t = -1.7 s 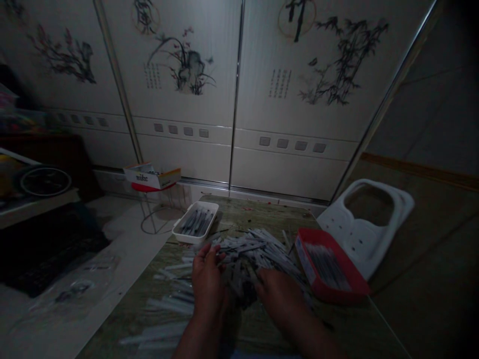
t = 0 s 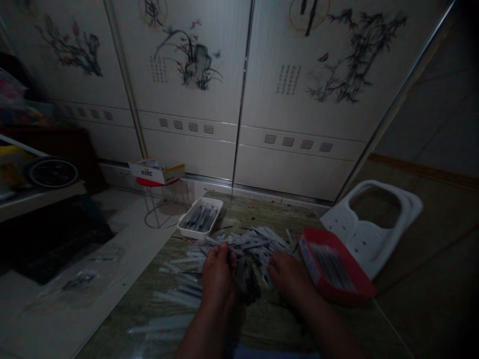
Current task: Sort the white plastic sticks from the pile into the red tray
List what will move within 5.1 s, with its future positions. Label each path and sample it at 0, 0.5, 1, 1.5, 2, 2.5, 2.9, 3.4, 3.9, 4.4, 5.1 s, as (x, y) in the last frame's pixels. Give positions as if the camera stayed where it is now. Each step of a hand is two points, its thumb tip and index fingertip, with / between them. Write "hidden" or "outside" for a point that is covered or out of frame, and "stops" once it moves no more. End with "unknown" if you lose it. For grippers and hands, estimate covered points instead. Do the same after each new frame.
translucent white plastic stick (pen barrel): (223, 246) (225, 247) (226, 247) (228, 248) (253, 259) (251, 258) (244, 254) (244, 254) (249, 254) (257, 257) (260, 260)
left hand: (229, 241)/(227, 247) (229, 244)/(228, 248) (230, 244)/(229, 249) (233, 243)/(231, 250) (255, 252)/(250, 261) (249, 251)/(246, 255) (243, 250)/(241, 251) (245, 251)/(242, 252) (248, 251)/(246, 254) (255, 251)/(249, 255) (264, 254)/(259, 260)
right hand: (274, 267)/(273, 270) (292, 289)/(292, 295) (292, 290)/(292, 296) (295, 289)/(295, 295) (275, 268)/(273, 269) (286, 271)/(282, 268) (292, 300)/(286, 303) (284, 299)/(279, 302) (280, 275)/(278, 280) (279, 269)/(276, 273) (283, 276)/(281, 281)

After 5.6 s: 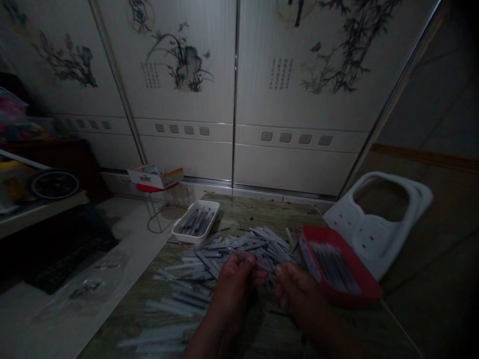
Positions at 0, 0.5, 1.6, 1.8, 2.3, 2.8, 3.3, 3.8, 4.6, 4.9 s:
translucent white plastic stick (pen barrel): (256, 262) (254, 262) (256, 263) (255, 263) (255, 263) (256, 262) (258, 262) (264, 262) (279, 257) (280, 258)
left hand: (255, 257)/(251, 260) (254, 256)/(250, 260) (255, 258)/(251, 260) (255, 258)/(250, 259) (255, 258)/(252, 261) (256, 257)/(253, 261) (258, 261)/(256, 262) (259, 261)/(259, 262) (242, 274)/(247, 270) (243, 277)/(248, 272)
right hand: (277, 268)/(276, 288) (275, 267)/(274, 282) (280, 265)/(277, 287) (278, 266)/(277, 282) (276, 268)/(281, 291) (277, 266)/(278, 288) (280, 264)/(279, 288) (282, 262)/(279, 275) (297, 256)/(295, 264) (298, 255)/(296, 264)

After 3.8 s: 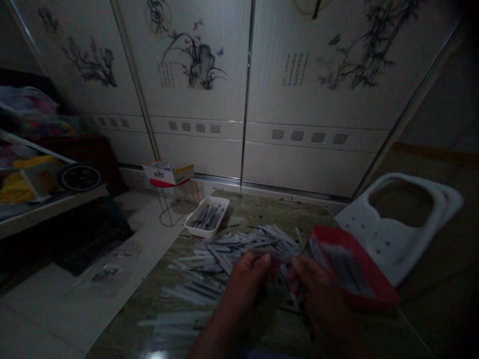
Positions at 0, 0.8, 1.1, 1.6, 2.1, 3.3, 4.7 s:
translucent white plastic stick (pen barrel): (275, 257) (291, 253) (292, 255) (293, 254) (294, 253) (280, 253) (269, 262)
left hand: (270, 256)/(270, 257) (252, 268)/(257, 265) (253, 271)/(258, 267) (255, 274)/(260, 267) (265, 258)/(262, 259) (254, 247)/(249, 252) (259, 251)/(257, 247)
right hand: (294, 258)/(290, 272) (310, 253)/(307, 262) (311, 252)/(307, 262) (314, 252)/(311, 263) (316, 252)/(312, 264) (310, 254)/(304, 262) (281, 272)/(275, 277)

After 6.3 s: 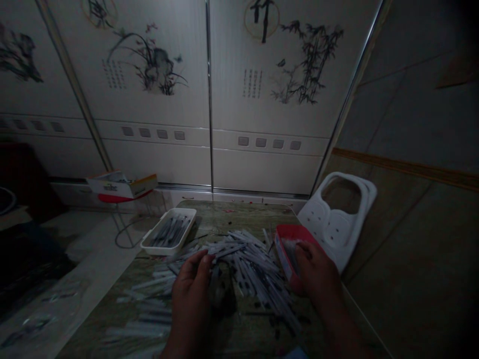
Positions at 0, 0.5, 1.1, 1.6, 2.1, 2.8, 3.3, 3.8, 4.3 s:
translucent white plastic stick (pen barrel): hidden hidden (241, 271) (215, 275) (213, 277) (229, 286) (216, 279) (211, 270) (194, 265)
left hand: (211, 255)/(209, 252) (203, 255)/(201, 253) (209, 257)/(208, 255) (211, 257)/(212, 262) (209, 257)/(209, 260) (237, 274)/(236, 278) (217, 260)/(214, 266) (206, 257)/(206, 261) (192, 259)/(188, 261)
right hand: (299, 247)/(294, 247) (249, 288)/(251, 289) (250, 286)/(253, 294) (238, 312)/(239, 311) (261, 312)/(253, 315) (248, 282)/(246, 286) (254, 266)/(252, 274) (256, 264)/(258, 278) (261, 266)/(267, 281)

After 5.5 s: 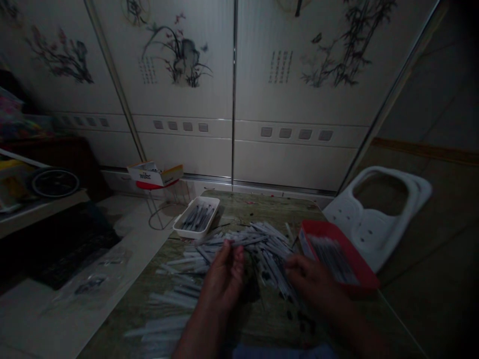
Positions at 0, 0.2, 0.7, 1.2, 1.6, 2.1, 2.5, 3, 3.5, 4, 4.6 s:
translucent white plastic stick (pen barrel): (235, 242) (232, 242) (235, 242) (237, 246) (251, 255) (257, 262) (260, 265) stops
left hand: (230, 245)/(230, 245) (228, 243)/(229, 242) (230, 245)/(231, 243) (234, 245)/(234, 245) (248, 249)/(246, 253) (254, 251)/(252, 256) stops
right hand: (289, 272)/(286, 275) (299, 293)/(295, 295) (295, 317)/(287, 316) (285, 306)/(279, 307) (276, 278)/(278, 282) (278, 279)/(281, 284) (279, 283)/(282, 287) (279, 283)/(281, 287) (279, 283)/(282, 287) (279, 284)/(282, 288) (276, 280)/(279, 284)

